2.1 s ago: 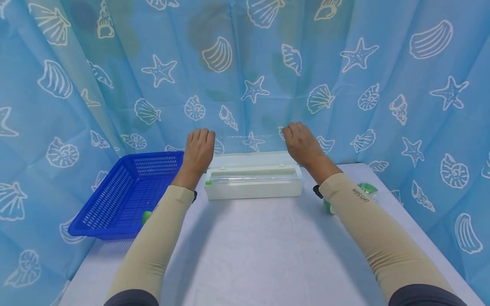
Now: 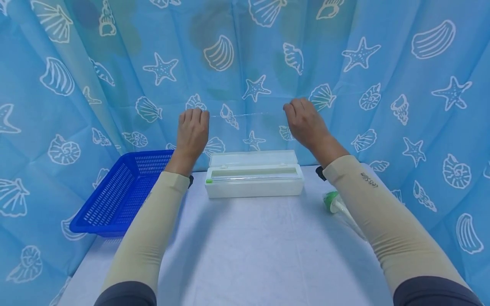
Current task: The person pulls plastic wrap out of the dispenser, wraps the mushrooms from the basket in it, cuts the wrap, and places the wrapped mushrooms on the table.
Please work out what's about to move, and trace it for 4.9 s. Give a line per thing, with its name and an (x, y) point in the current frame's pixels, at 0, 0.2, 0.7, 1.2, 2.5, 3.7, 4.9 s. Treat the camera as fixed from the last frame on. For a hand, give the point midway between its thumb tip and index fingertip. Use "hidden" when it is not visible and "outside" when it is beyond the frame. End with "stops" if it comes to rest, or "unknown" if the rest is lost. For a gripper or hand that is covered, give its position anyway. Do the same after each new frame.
clear plastic wrap sheet: (250, 144) (249, 142) (249, 139) (251, 139) (251, 140) (258, 233) (257, 234)
left hand: (213, 117) (212, 115) (209, 109) (210, 105) (203, 106) (219, 260) (220, 281)
right hand: (290, 109) (291, 106) (292, 101) (293, 98) (303, 105) (301, 266) (297, 278)

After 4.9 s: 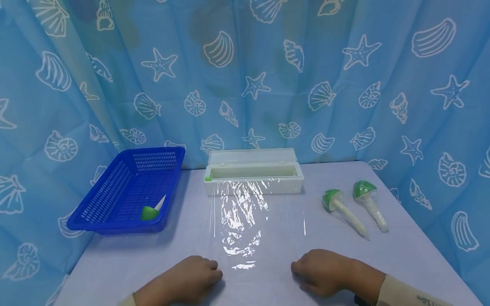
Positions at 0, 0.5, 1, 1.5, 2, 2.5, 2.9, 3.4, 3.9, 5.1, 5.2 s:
clear plastic wrap sheet: (256, 231) (264, 241) stops
green-capped toy mushroom: (154, 210) (154, 210) (154, 210) (153, 212) (154, 211) (157, 174) (188, 174) (228, 191) (255, 215) (273, 237) (270, 236)
left hand: (220, 278) (203, 213) (169, 182) (168, 198) (170, 197) (173, 165) (204, 168) (238, 189) (256, 214) (270, 231) (268, 228)
right hand: (297, 275) (296, 209) (299, 166) stops

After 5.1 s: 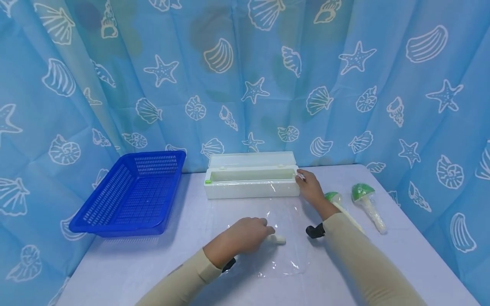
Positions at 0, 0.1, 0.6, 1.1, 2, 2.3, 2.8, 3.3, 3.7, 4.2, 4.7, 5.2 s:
clear plastic wrap sheet: (272, 228) (272, 228) (272, 228) (262, 229) (261, 224) (260, 220) (260, 215) (261, 214) (261, 208) (262, 198) (259, 199) (255, 198)
green-capped toy mushroom: (272, 239) (269, 238) (255, 235) (255, 235) (255, 235) (255, 227) (255, 223) (253, 221) (256, 213) (254, 202) stops
left hand: (269, 233) (267, 230) (236, 255) (223, 266) (225, 227) (227, 216) (229, 219) (226, 222) (230, 212) (229, 205) stops
right hand: (299, 172) (299, 176) (300, 250) (306, 263) (299, 231) (298, 223) (295, 221) (289, 228) (290, 214) (288, 205) (293, 202) (291, 206)

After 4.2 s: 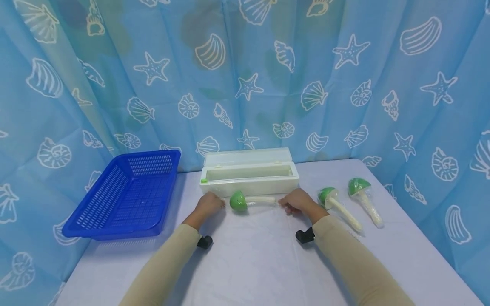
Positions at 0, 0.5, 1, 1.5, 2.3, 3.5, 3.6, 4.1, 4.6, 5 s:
clear plastic wrap sheet: (254, 199) (252, 200) (248, 199) (234, 199) (234, 199) (234, 199) (234, 199) (234, 199) (239, 198) (242, 198)
green slide cutter of the wrap dispenser: (204, 181) (204, 181) (204, 181) (204, 181) (204, 178) (270, 176) (280, 176) hidden hidden hidden
left hand: (226, 204) (225, 203) (223, 203) (210, 179) (215, 180) (216, 181) (216, 181) (216, 180) (221, 182) (222, 186)
right hand: (284, 202) (290, 199) (288, 203) (261, 177) (210, 178) (273, 175) (282, 175) (291, 175) (284, 177) (281, 177)

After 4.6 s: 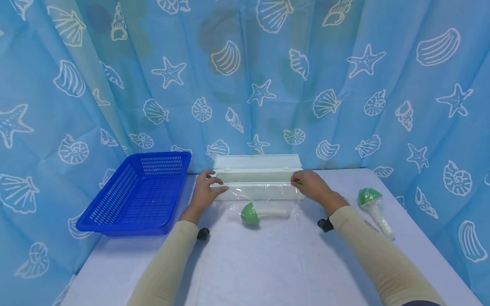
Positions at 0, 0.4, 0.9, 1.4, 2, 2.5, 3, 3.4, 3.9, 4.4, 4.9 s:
green-capped toy mushroom: (260, 213) (260, 213) (260, 213) (261, 212) (260, 213) (261, 211) (258, 210) (257, 213) (260, 203) stops
left hand: (230, 185) (231, 189) (232, 191) (229, 188) (237, 196) (241, 205) (239, 205) (239, 206) (242, 203) (249, 203) (250, 199)
right hand: (293, 183) (290, 182) (292, 185) (288, 185) (278, 205) (280, 206) (276, 206) (275, 212) (277, 205) stops

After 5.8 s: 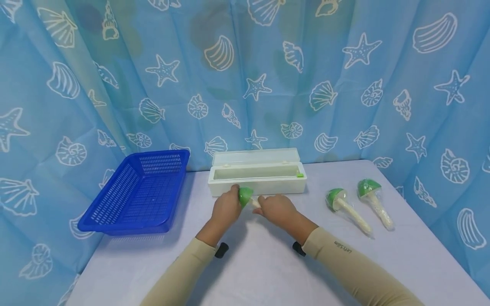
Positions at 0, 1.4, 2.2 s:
clear plastic wrap sheet: (251, 200) (251, 206) (263, 204)
green-capped toy mushroom: (250, 199) (250, 206) (262, 204)
left hand: (243, 189) (256, 207) (265, 205)
right hand: (263, 205) (263, 206) (296, 179)

